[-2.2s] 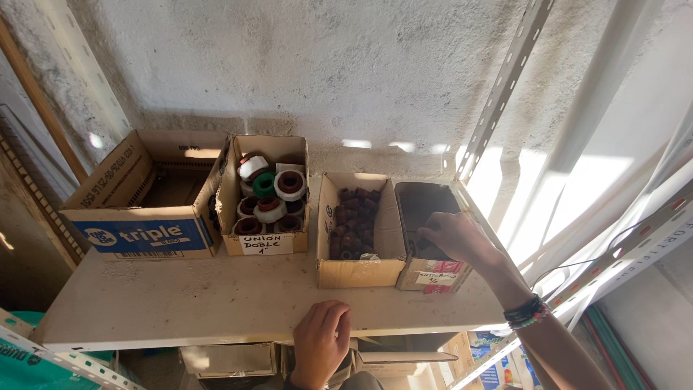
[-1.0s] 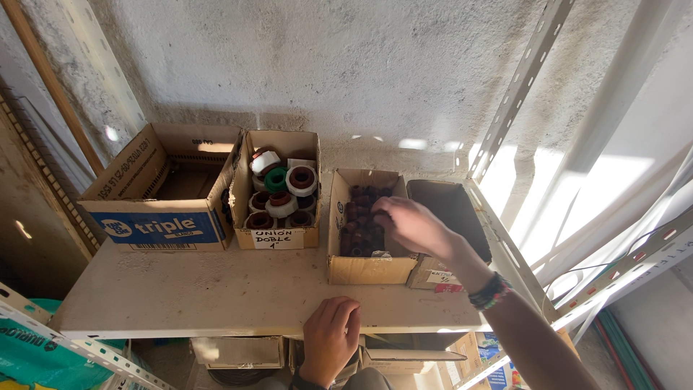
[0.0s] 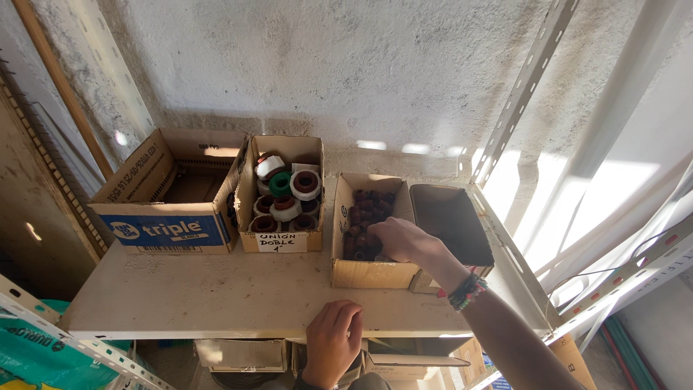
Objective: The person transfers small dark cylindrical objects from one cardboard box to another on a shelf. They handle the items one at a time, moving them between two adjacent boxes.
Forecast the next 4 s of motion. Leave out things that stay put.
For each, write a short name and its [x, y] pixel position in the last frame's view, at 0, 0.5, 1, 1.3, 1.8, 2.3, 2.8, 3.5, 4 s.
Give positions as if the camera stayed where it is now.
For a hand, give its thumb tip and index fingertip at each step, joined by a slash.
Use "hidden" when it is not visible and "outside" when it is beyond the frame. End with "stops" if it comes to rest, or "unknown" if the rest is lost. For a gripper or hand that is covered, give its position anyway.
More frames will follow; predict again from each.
small dark brown pipe fitting: hidden hidden hidden hidden hidden [367, 237] [384, 217] hidden hidden
right hand: [383, 253]/[374, 250] [375, 250]/[377, 240] [402, 215]/[400, 211] [443, 228]/[458, 238] [365, 251]/[358, 247] [372, 247]/[364, 238] [376, 235]/[381, 214] [428, 219]/[430, 209] [373, 252]/[357, 236]

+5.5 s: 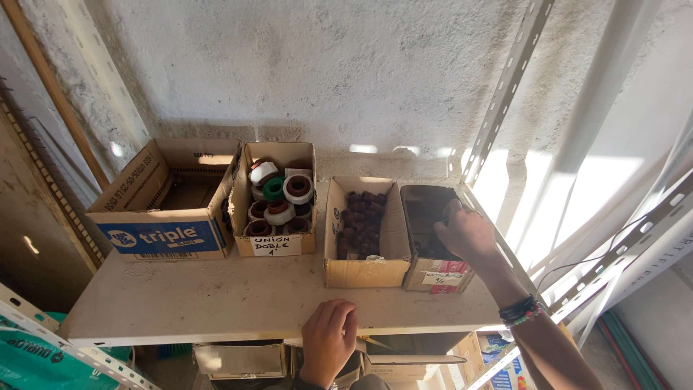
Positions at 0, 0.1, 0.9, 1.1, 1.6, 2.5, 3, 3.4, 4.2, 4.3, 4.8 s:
right hand: [442, 225]/[448, 221] [434, 223]/[445, 213] [380, 249]/[359, 244] [366, 251]/[357, 251] [400, 201]/[406, 213] [457, 220]/[449, 225] [365, 236]/[364, 228] [377, 253]/[368, 255] [442, 211]/[452, 223] [440, 229]/[451, 234] [410, 209]/[414, 218]

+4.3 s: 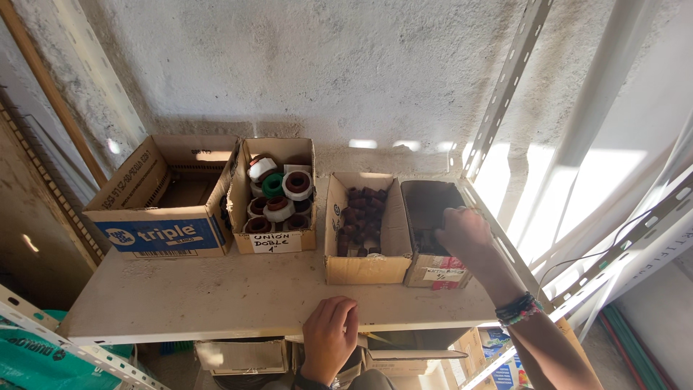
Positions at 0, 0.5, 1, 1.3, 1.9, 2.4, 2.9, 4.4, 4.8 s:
right hand: [441, 225]/[452, 230] [411, 205]/[415, 213] [382, 250]/[372, 251] [386, 244]/[361, 252] [419, 204]/[422, 209] [430, 203]/[428, 195] [366, 253]/[360, 249] [424, 224]/[439, 215] [395, 282]/[400, 287]

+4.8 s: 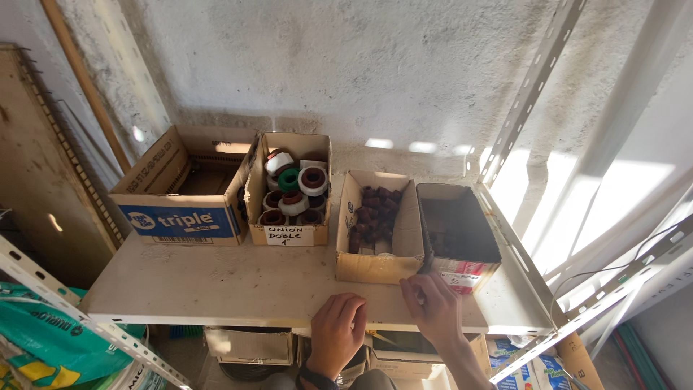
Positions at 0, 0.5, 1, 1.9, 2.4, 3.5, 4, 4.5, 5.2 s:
left hand: [360, 304]/[361, 306] [402, 243]/[400, 240] [377, 239]/[377, 240] [379, 243]/[380, 245] [436, 202]/[436, 191] [384, 235]/[383, 230] [381, 233]/[389, 231] [387, 238]/[389, 225] [391, 201]/[390, 193]
right hand: [405, 282]/[410, 288] [396, 296]/[396, 298] [391, 296]/[407, 308] [390, 293]/[400, 296] stops

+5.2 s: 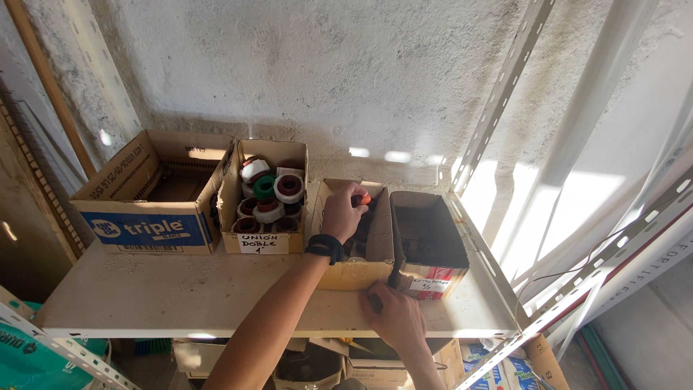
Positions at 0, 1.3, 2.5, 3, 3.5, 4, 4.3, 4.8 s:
small dark brown pipe fitting: hidden hidden hidden hidden hidden [357, 212] [389, 210] hidden
left hand: [366, 208]/[365, 200] [347, 230]/[344, 225] [411, 213]/[411, 197] [383, 214]/[396, 201] [343, 224]/[358, 211] [353, 228]/[362, 213] [392, 224]/[399, 206] [362, 213]/[372, 213]

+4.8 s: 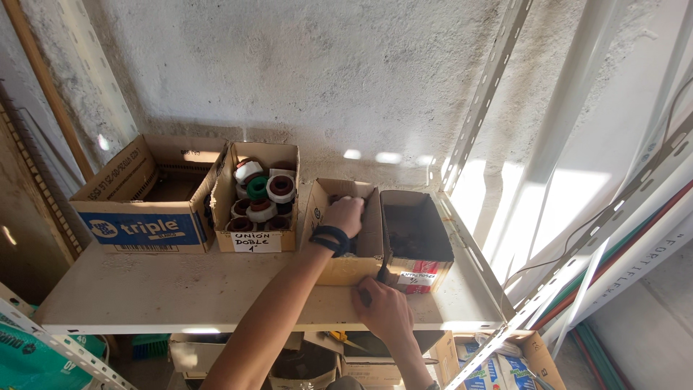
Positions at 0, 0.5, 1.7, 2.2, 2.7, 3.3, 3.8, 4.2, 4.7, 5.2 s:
left hand: [354, 214]/[364, 213] [347, 244]/[344, 241] [371, 210]/[359, 217] [343, 232]/[345, 238] [355, 211]/[351, 219] [375, 208]/[374, 209] [345, 241]/[344, 243] [346, 247]/[346, 251] [391, 211]/[388, 212] [399, 219]/[396, 213]

